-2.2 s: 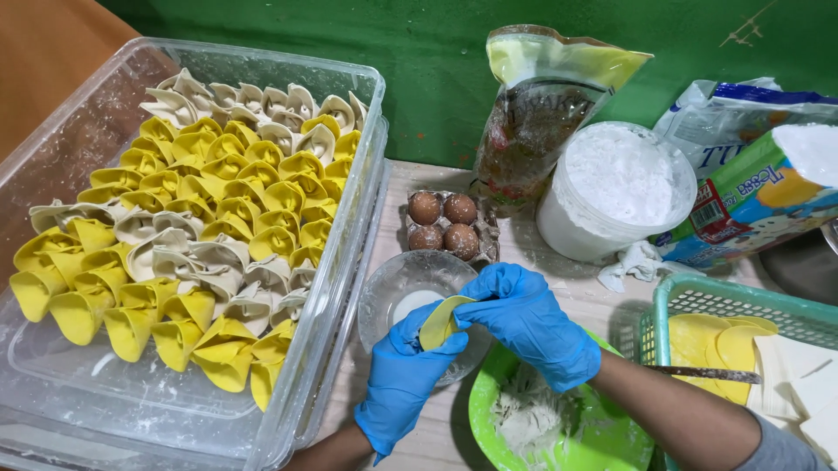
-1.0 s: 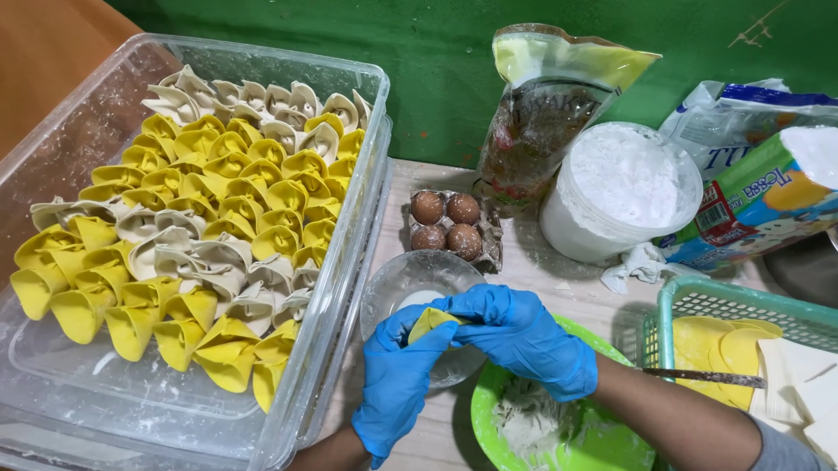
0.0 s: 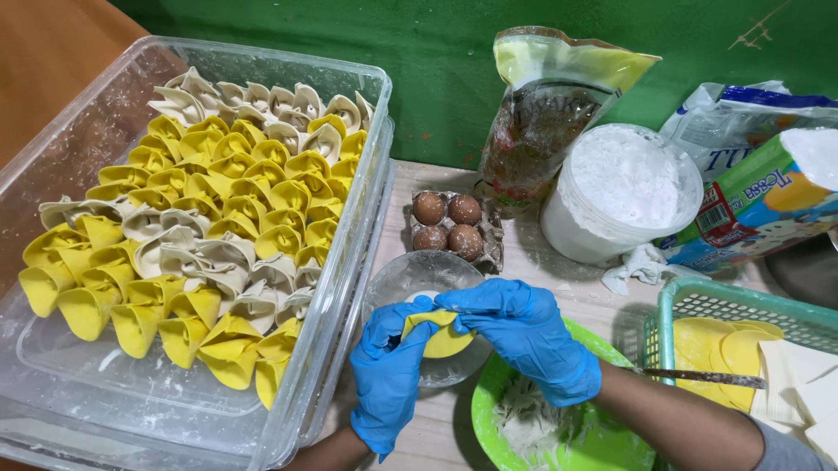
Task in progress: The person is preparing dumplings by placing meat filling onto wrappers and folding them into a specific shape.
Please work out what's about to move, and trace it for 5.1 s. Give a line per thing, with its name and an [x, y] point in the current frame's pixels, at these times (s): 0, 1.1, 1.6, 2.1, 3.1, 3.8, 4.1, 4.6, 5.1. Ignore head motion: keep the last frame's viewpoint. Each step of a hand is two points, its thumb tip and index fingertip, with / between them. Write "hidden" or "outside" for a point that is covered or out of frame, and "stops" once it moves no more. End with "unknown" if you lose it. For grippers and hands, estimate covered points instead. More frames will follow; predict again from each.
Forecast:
yellow dumpling wrapper: [439, 334] [420, 316] [436, 319] [425, 315] [433, 340] [448, 324] [446, 330] [447, 332] [460, 311]
left hand: [428, 324]/[420, 307] [407, 306]/[413, 283] [438, 315]/[434, 286] [427, 310]/[413, 280] [437, 330]/[441, 310] [446, 329]/[442, 282] [450, 331]/[454, 296] [457, 329]/[455, 297] [460, 367]/[431, 287]
right hand: [464, 321]/[452, 299] [464, 320]/[457, 306] [465, 311]/[451, 307] [454, 309]/[450, 307] [461, 340]/[447, 321] [466, 295]/[444, 297] [478, 328]/[467, 329] [463, 315]/[455, 309] [464, 297]/[463, 297]

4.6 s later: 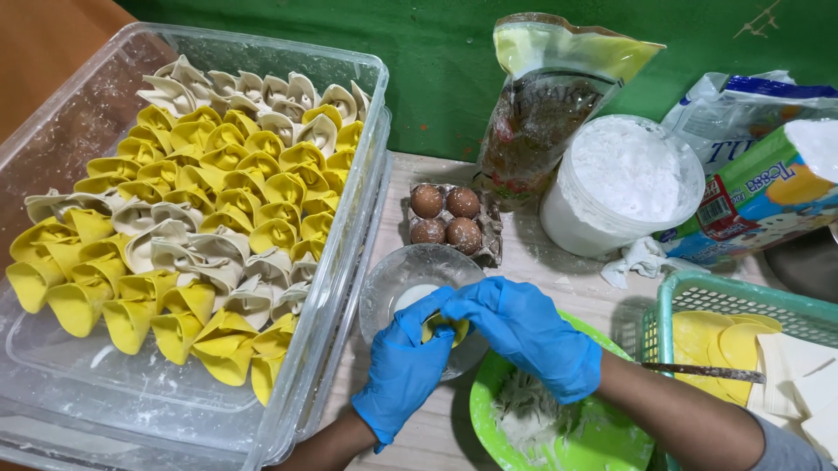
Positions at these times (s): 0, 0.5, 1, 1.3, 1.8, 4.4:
yellow dumpling wrapper: [445, 327] [456, 308] [233, 383] [236, 413] [240, 426] [228, 410]
left hand: [455, 324]/[453, 292] [458, 364]/[429, 282] outside outside/[200, 431] [181, 454]/outside [459, 412]/[460, 392]
right hand: [461, 310]/[453, 305] [462, 292]/[461, 292] [246, 342]/[249, 324] [245, 373]/[284, 382] [273, 381]/[299, 384] [548, 434]/[543, 439]

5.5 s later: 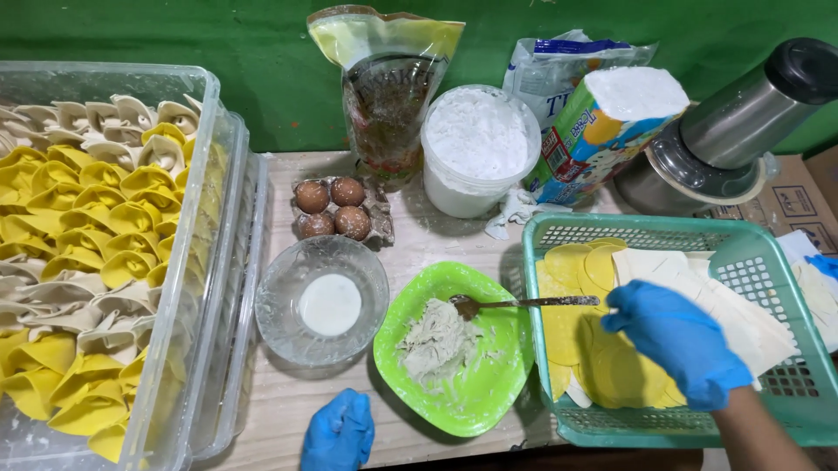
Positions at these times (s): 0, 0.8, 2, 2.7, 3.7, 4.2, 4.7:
round yellow dumpling wrapper: hidden hidden [383, 397] [384, 397] [397, 407] [401, 403] [408, 406]
long metal spoon: [524, 304] [524, 304] [529, 311] [532, 302] [518, 362] [512, 351] [518, 350]
left hand: [364, 395]/[363, 429] [318, 360]/[277, 320] [366, 383]/[382, 357] [368, 381]/[384, 358] [373, 394]/[391, 371] [375, 387]/[391, 368] [384, 387]/[404, 379]
right hand: [608, 319]/[605, 307] [593, 310]/[588, 301] [508, 289]/[511, 311] [503, 287]/[510, 305] [467, 353]/[474, 363] [454, 362]/[471, 368] [470, 347]/[472, 357]

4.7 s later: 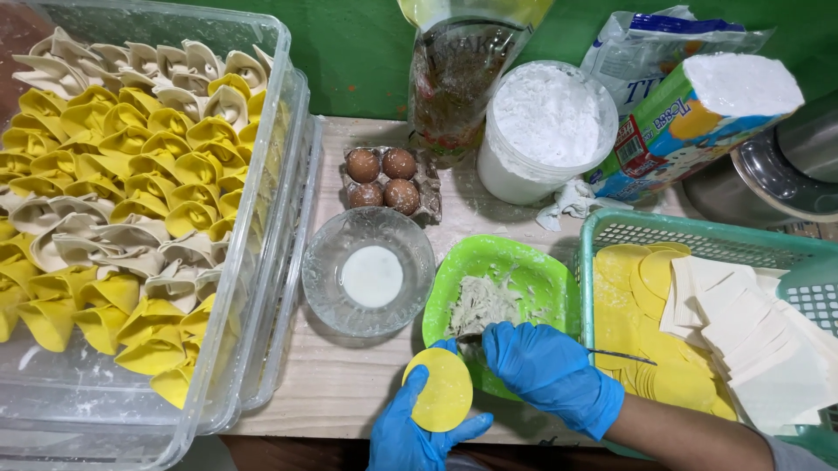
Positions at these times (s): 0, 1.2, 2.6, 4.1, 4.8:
round yellow dumpling wrapper: [437, 389] [439, 378] [438, 353] [433, 343] [436, 340]
long metal spoon: [557, 348] [547, 304] [562, 346] [569, 337] [579, 331]
left hand: [417, 367]/[434, 361] [415, 365]/[434, 348] [430, 357]/[428, 318] [458, 348]/[449, 325] [448, 346]/[444, 320]
right hand: [505, 338]/[506, 348] [506, 342]/[523, 341] [463, 343]/[468, 328] [453, 345]/[503, 340] [458, 351]/[499, 326]

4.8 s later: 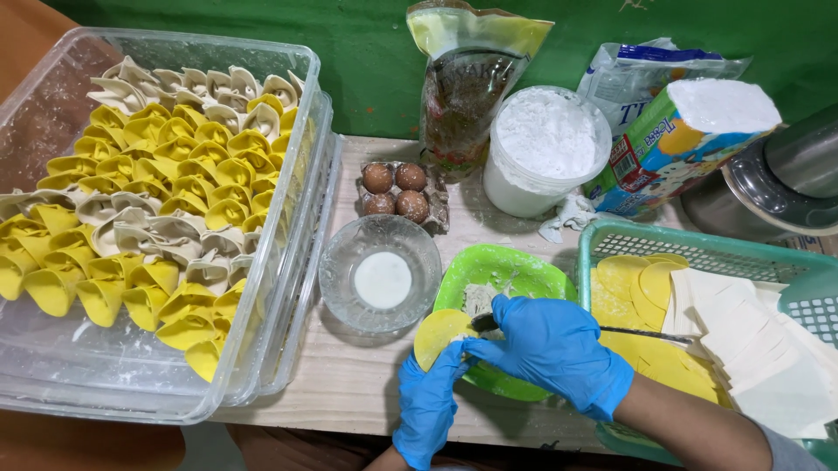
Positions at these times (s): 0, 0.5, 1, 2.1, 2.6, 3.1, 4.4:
round yellow dumpling wrapper: [444, 340] [426, 337] [366, 348] [363, 330] [351, 326] [350, 325] [356, 318]
long metal spoon: [579, 328] [575, 322] [567, 284] stops
left hand: [456, 345]/[452, 322] [435, 336]/[435, 315] [382, 341]/[349, 313] [362, 327]/[345, 296] [347, 325]/[333, 294] [346, 323]/[330, 294] [353, 314]/[343, 287]
right hand: [464, 350]/[505, 328] [526, 296]/[502, 259] [418, 282]/[425, 250] [407, 318]/[368, 303] [407, 341]/[367, 334] [407, 328]/[377, 325] [409, 320]/[390, 322]

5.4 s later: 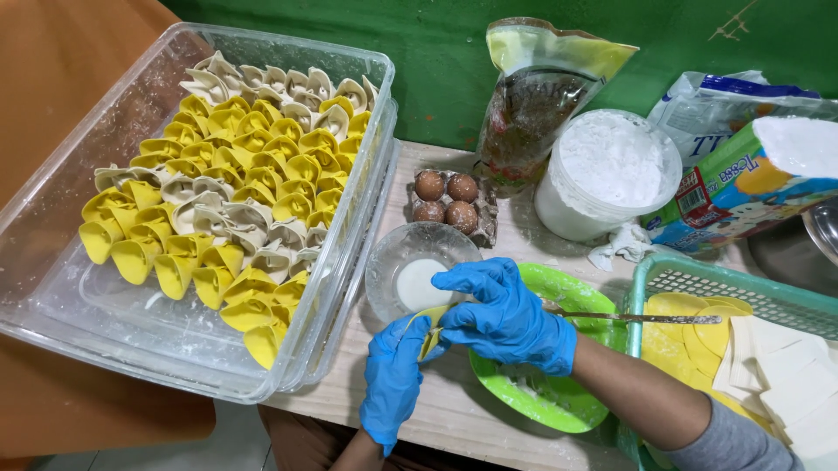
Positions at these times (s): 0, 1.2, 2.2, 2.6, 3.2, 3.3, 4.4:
round yellow dumpling wrapper: [428, 331] [436, 311] [431, 309] [430, 309] [433, 315] [430, 314] [443, 320]
left hand: [422, 322]/[436, 307] [445, 322]/[435, 300] [432, 305]/[424, 291] [429, 305]/[422, 288] [422, 307]/[414, 289] [418, 304]/[414, 289] [442, 311]/[447, 297]
right hand: [442, 332]/[446, 323] [448, 305]/[449, 299] [443, 310]/[439, 281] [449, 312]/[439, 287] [446, 316]/[444, 300] [444, 317]/[447, 299] [455, 311]/[453, 299]

